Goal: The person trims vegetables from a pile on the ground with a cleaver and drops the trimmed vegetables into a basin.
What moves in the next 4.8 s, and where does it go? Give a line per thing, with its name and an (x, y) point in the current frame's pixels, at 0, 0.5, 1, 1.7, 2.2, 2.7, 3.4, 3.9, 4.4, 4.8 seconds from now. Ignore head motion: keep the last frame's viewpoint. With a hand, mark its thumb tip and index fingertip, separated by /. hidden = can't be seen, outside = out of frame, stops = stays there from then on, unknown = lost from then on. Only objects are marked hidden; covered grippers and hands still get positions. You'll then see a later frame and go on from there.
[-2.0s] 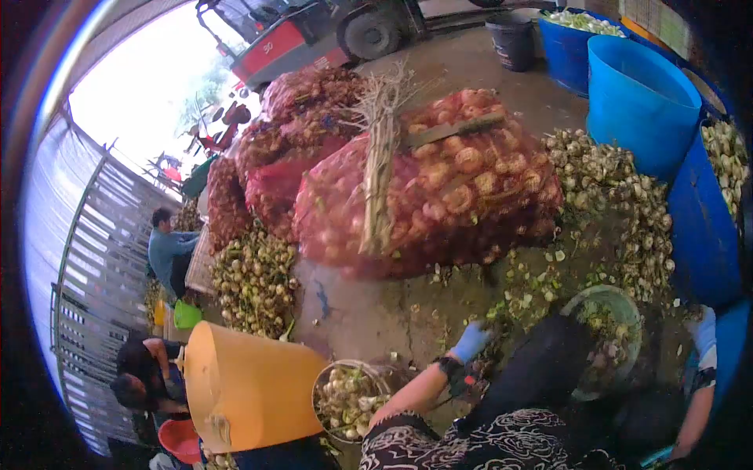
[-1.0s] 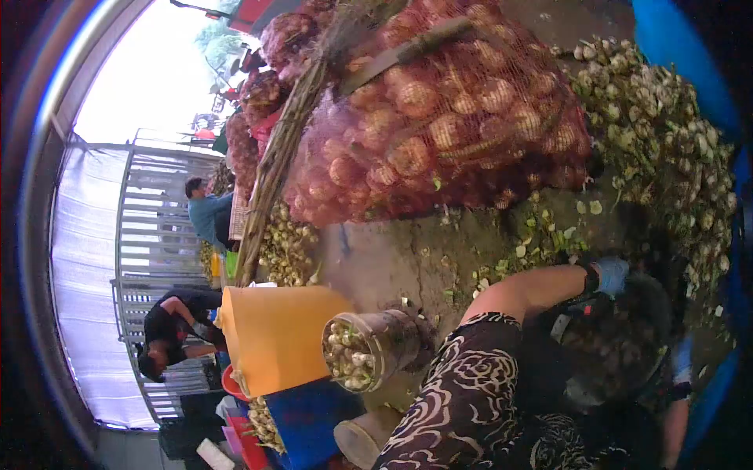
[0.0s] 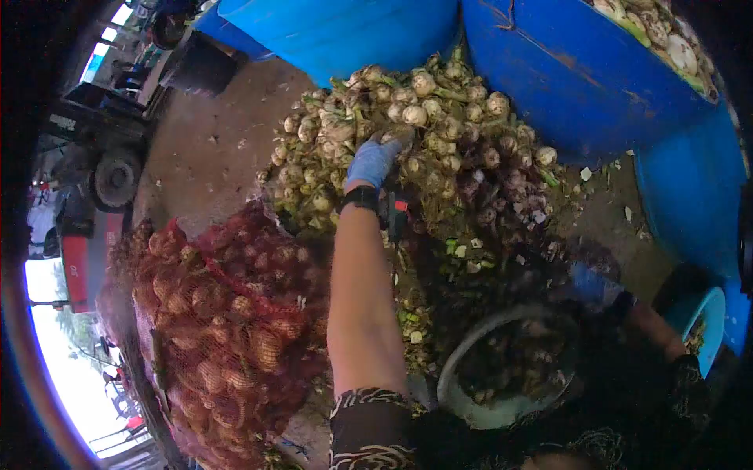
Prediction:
metal cleaver: hidden hidden hidden (501, 291) (471, 342) (494, 276) (526, 223) (505, 275) stops
white bulb with green stalk: hidden hidden hidden (435, 306) (464, 310) (489, 358) (476, 325) (478, 324) (467, 334) (487, 341)
left hand: (397, 137)/(375, 134) (447, 277)/(423, 259) (432, 321)/(416, 289) (447, 318)/(434, 284) (455, 322)/(473, 305) (450, 324)/(485, 315) (469, 308)/(478, 283) (491, 325)/(488, 305) (452, 333)/(460, 303) (475, 333)/(495, 317)
right hand: (545, 284)/(545, 260) (562, 297)/(550, 256) (558, 286)/(563, 260) (527, 302)/(527, 283) (515, 325)/(516, 306) (530, 285)/(534, 272) (524, 281)/(521, 260) (523, 302)/(529, 291) (530, 300)/(526, 282) (528, 306)/(521, 285)

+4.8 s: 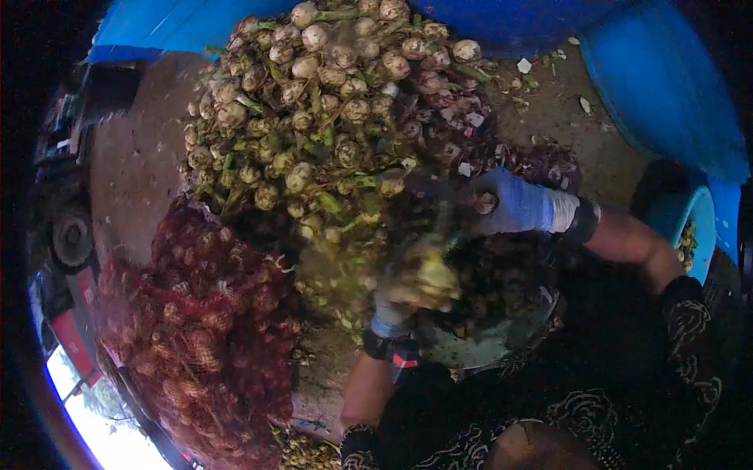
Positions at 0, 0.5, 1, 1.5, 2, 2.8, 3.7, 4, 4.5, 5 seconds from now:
metal cleaver: (438, 190) (442, 160) (420, 140) (429, 141) (406, 239) (441, 190) (420, 166) (430, 213) (414, 200) (410, 237)
white bulb with green stalk: hidden hidden hidden (359, 201) (395, 215) (431, 285) (416, 266) (440, 302) (402, 278) (422, 293)
left hand: (409, 274)/(437, 247) (377, 225)/(356, 204) (359, 214)/(337, 204) (369, 210)/(353, 215) (395, 241)/(387, 218) (409, 266)/(430, 246) (415, 246)/(415, 230) (447, 281)/(452, 256) (385, 257)/(403, 233) (421, 271)/(422, 252)
right hand: (476, 224)/(462, 200) (475, 208)/(469, 189) (446, 181)/(458, 175) (460, 195)/(455, 164) (456, 221)/(461, 198) (487, 194)/(483, 182) (457, 213)/(457, 191) (470, 239)/(447, 221) (457, 247)/(452, 222) (468, 261)/(440, 238)

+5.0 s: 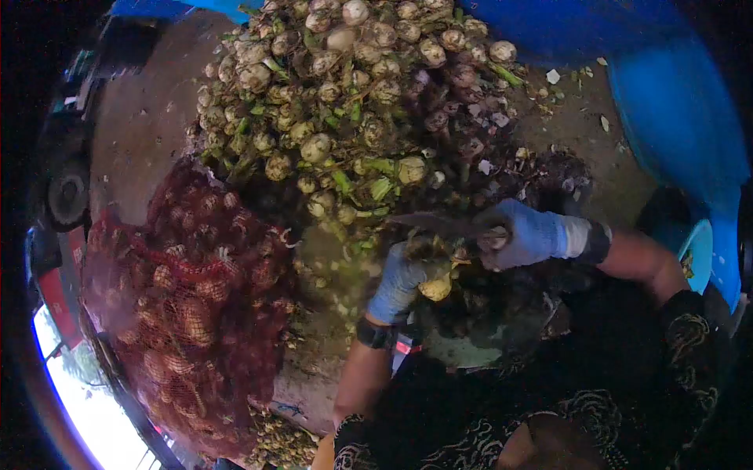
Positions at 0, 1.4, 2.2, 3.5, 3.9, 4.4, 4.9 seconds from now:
metal cleaver: (435, 223) (424, 279) (461, 151) (451, 175) (435, 216) (426, 273) (462, 185)
white bulb with green stalk: hidden (417, 234) (371, 219) hidden hidden hidden hidden
white bulb with green stalk: hidden hidden hidden hidden (348, 221) (423, 237) (430, 263)
left hand: (440, 260)/(442, 242) (424, 248)/(423, 221) (332, 238)/(393, 198) (357, 211)/(336, 205) (373, 215)/(355, 204) (440, 259)/(434, 240) (453, 274)/(445, 248)
right hand: (491, 255)/(466, 229) (480, 245)/(484, 223) (484, 216)/(481, 204) (487, 212)/(476, 187) (486, 225)/(483, 201) (480, 246)/(483, 224) (494, 199)/(490, 185)

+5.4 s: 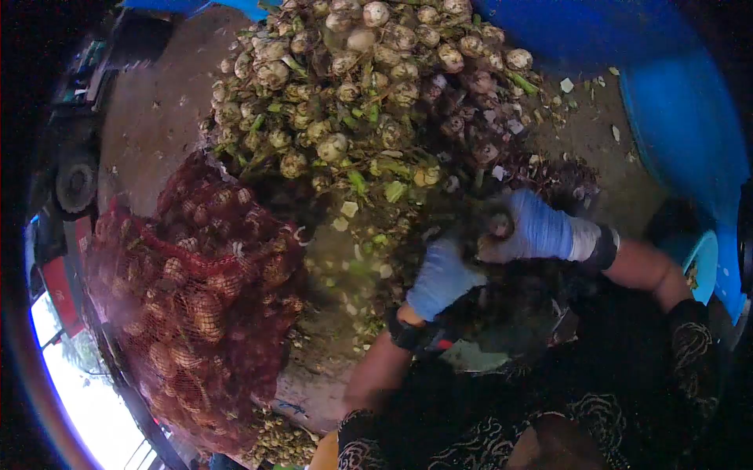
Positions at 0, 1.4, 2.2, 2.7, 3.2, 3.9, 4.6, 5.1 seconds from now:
metal cleaver: (453, 214) (473, 171) (435, 273) (463, 192) (490, 128) (480, 206) (472, 217) (501, 137)
white bulb with green stalk: (333, 147) (334, 146) (428, 229) (450, 279) (405, 217) (453, 285) (456, 295) (496, 286)
left hand: (489, 258)/(482, 228) (349, 156)/(312, 144) (442, 253)/(425, 214) (459, 271)/(462, 240) (360, 230)/(398, 181) (469, 264)/(466, 244) (430, 260)/(475, 239) (452, 169)/(443, 163)
right hand: (487, 248)/(487, 220) (500, 202)/(491, 170) (491, 246)/(491, 219) (505, 205)/(508, 189) (495, 207)/(495, 199) (520, 235)/(516, 220) (515, 237)/(513, 225) (533, 187)/(533, 180)

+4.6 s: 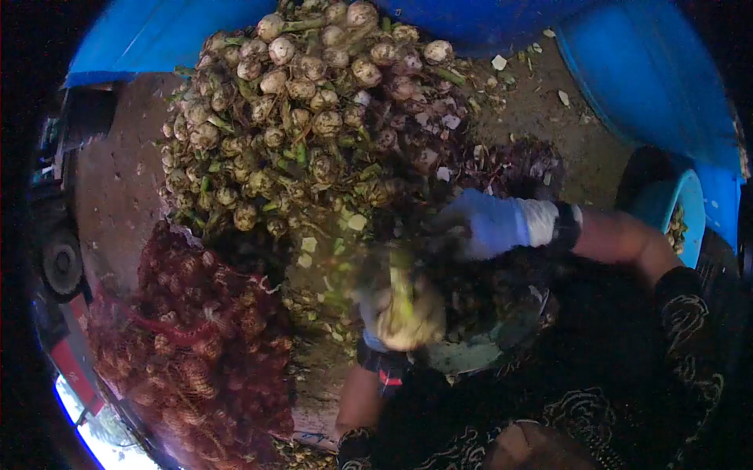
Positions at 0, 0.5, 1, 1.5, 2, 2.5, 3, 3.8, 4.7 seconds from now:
metal cleaver: (406, 241) (427, 144) (420, 202) (401, 280) (422, 159) (407, 149) (410, 223) (409, 135) (402, 221)
white bulb with green stalk: (407, 320) (455, 296) (455, 296) hidden hidden hidden hidden hidden hidden
white bulb with green stalk: hidden hidden (378, 205) (392, 244) (362, 256) (404, 278) (422, 299) (409, 306) (390, 272)
left hand: (369, 295)/(405, 268) (380, 194)/(374, 187) (389, 225)/(386, 203) (389, 256)/(400, 235) (359, 252)/(385, 223) (380, 257)/(403, 243) (420, 272)/(416, 252) (383, 265)/(419, 250) (357, 264)/(389, 245)
right hand: (455, 250)/(451, 238) (473, 187)/(472, 180) (467, 205)/(466, 186) (457, 245)/(446, 223) (462, 180)/(461, 161) (439, 219)/(445, 204) (462, 245)/(450, 229) (438, 225)/(421, 204) (450, 244)/(447, 229)

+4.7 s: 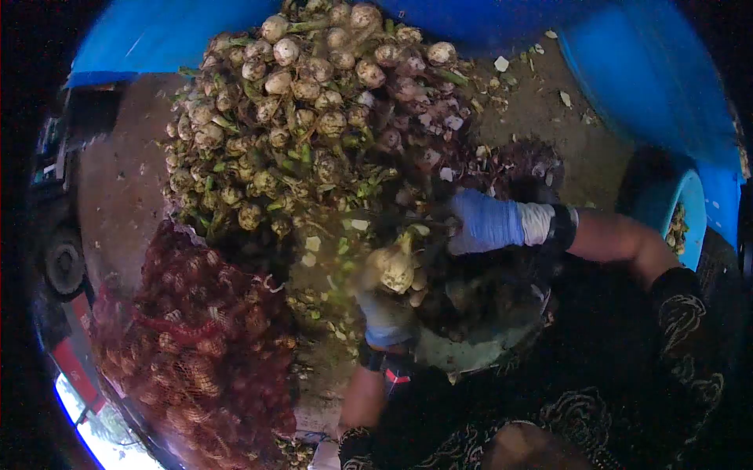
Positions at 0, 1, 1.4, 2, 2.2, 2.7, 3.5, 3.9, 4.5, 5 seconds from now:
metal cleaver: (406, 221) (397, 217) (408, 222) (415, 190) (421, 158) (419, 202) (409, 282) (439, 198) (403, 159) (400, 238)
white bulb with green stalk: (395, 270) (383, 272) (360, 299) (448, 302) (483, 302) hidden hidden hidden hidden hidden
white bulb with green stalk: (327, 169) (327, 169) (327, 169) (327, 169) (327, 169) (346, 194) (402, 252) (402, 279) (400, 248) (388, 254)
left hand: (363, 263)/(394, 244) (353, 259)/(385, 241) (328, 282)/(367, 242) (436, 304)/(421, 264) (344, 206)/(312, 183) (362, 202)/(337, 174) (403, 260)/(421, 241) (413, 291)/(413, 257) (425, 258)/(406, 232) (397, 257)/(387, 242)
right hand: (454, 243)/(451, 228) (453, 236)/(451, 222) (449, 241)/(445, 226) (461, 214)/(462, 199) (463, 204)/(466, 190) (470, 214)/(467, 191) (450, 253)/(440, 231) (469, 198)/(458, 180) (430, 235)/(428, 230) (445, 236)/(438, 214)

